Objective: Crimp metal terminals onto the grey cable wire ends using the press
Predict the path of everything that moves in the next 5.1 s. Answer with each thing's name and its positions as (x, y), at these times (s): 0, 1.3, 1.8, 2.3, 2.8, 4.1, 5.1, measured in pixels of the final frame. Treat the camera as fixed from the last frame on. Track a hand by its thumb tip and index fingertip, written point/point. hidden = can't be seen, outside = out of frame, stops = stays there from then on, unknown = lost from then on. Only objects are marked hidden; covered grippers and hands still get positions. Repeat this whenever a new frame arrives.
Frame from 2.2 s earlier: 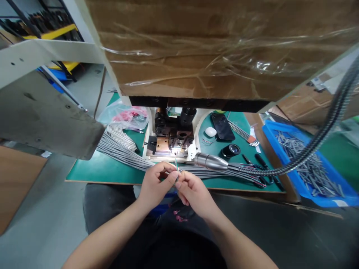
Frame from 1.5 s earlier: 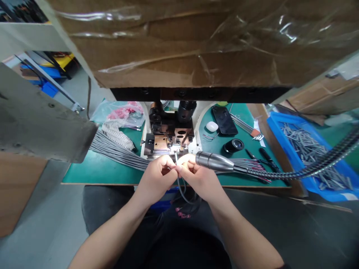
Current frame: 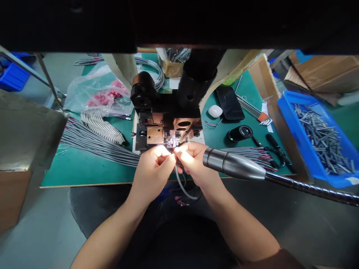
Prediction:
left hand: (173, 157)/(175, 167) (174, 156)/(176, 166) (175, 153)/(175, 164) (177, 152)/(178, 160) (175, 152)/(178, 159) (176, 152)/(177, 162) (177, 151)/(175, 163)
right hand: (174, 148)/(179, 160) (171, 146)/(179, 163) (179, 153)/(177, 148) (178, 152)/(176, 150) (178, 151)/(175, 150) (178, 157)/(176, 159) (194, 182)/(181, 183)

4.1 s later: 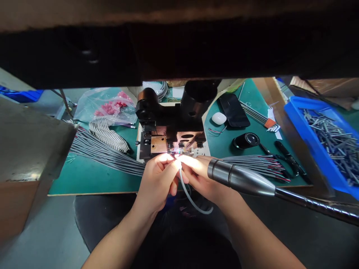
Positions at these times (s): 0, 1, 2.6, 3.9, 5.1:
small pink connector: hidden hidden hidden (173, 175) (176, 154)
left hand: (180, 162)/(181, 173) (181, 161)/(179, 173) (125, 122)/(127, 124) (168, 176)/(162, 173) (165, 174)/(169, 171)
right hand: (182, 167)/(180, 168) (199, 194)/(186, 195) (158, 239)/(151, 241) (174, 178)/(169, 170) (178, 159)/(178, 160)

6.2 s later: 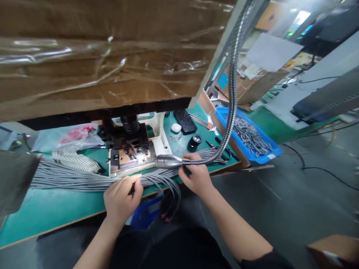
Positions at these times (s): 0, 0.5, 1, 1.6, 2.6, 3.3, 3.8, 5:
grey cable: hidden hidden (190, 235) (147, 192) (150, 197) (148, 194) stops
left hand: (136, 180)/(140, 176) (134, 184)/(138, 181) (170, 206)/(179, 196) (136, 183)/(140, 179) (142, 175)/(142, 180) (142, 170)/(143, 176) (143, 168)/(146, 175) (143, 164)/(145, 172)
right hand: (181, 166)/(177, 165) (192, 162)/(187, 161) (199, 241)/(188, 247) (152, 201)/(166, 209) (142, 170)/(146, 178) (141, 164)/(144, 168) (139, 162)/(146, 169) (144, 162)/(148, 166)

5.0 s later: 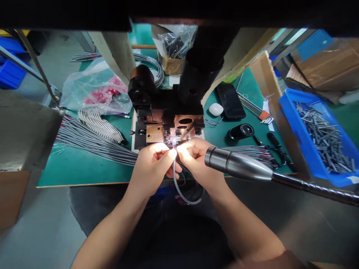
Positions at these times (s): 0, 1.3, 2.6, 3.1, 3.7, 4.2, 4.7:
grey cable: (178, 188) (184, 186) (183, 186) (182, 187) (164, 192) hidden hidden
small pink connector: (173, 140) (173, 140) (173, 140) (173, 140) (158, 166) hidden hidden
left hand: (175, 150)/(176, 160) (178, 149)/(179, 155) (177, 148)/(177, 158) (176, 149)/(177, 159) (162, 171)/(155, 180) (129, 98)/(126, 97) (121, 100)/(119, 104)
right hand: (177, 149)/(180, 154) (177, 150)/(176, 156) (191, 164)/(179, 159) (193, 167)/(181, 161) (174, 199)/(173, 203) (166, 219)/(160, 213) (161, 218)/(152, 227)

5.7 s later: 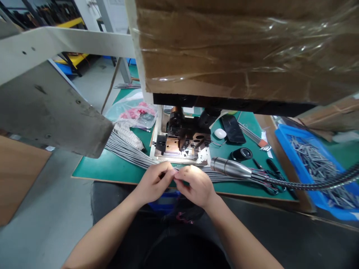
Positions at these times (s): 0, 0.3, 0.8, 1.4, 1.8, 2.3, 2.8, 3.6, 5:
grey cable: hidden hidden hidden hidden hidden hidden hidden (193, 186) (192, 194)
small pink connector: (175, 173) (186, 154) (186, 153) (188, 150) hidden hidden hidden hidden hidden
left hand: (175, 171)/(169, 181) (173, 170)/(171, 177) (174, 172)/(170, 180) (174, 173)/(172, 179) (174, 173)/(172, 179) (176, 176)/(173, 180) (177, 177)/(174, 182) (186, 170)/(187, 174) (189, 170)/(187, 176)
right hand: (176, 178)/(173, 178) (185, 158)/(186, 158) (188, 157)/(189, 157) (188, 153)/(197, 162) (187, 154)/(197, 161) (228, 179)/(223, 176) (244, 195)/(237, 194) (198, 194)/(200, 204) (188, 167)/(193, 178)

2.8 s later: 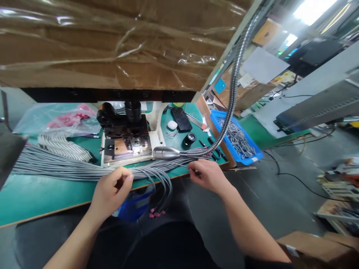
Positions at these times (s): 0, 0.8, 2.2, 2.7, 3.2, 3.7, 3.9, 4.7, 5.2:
grey cable: hidden (146, 179) (145, 187) (143, 182) (143, 179) (142, 175) (144, 175) (147, 178) (146, 178)
left hand: (131, 176)/(130, 182) (133, 167)/(137, 170) (140, 166)/(139, 172) (138, 163)/(137, 167) (139, 160)/(140, 166) (140, 158)/(142, 163) (141, 155)/(143, 162) stops
right hand: (192, 171)/(187, 172) (154, 185)/(158, 193) (139, 163)/(144, 171) (136, 157)/(141, 162) (136, 152)/(140, 161) (133, 147)/(144, 163) (134, 146)/(146, 162) (143, 155)/(141, 157) (146, 159)/(142, 158)

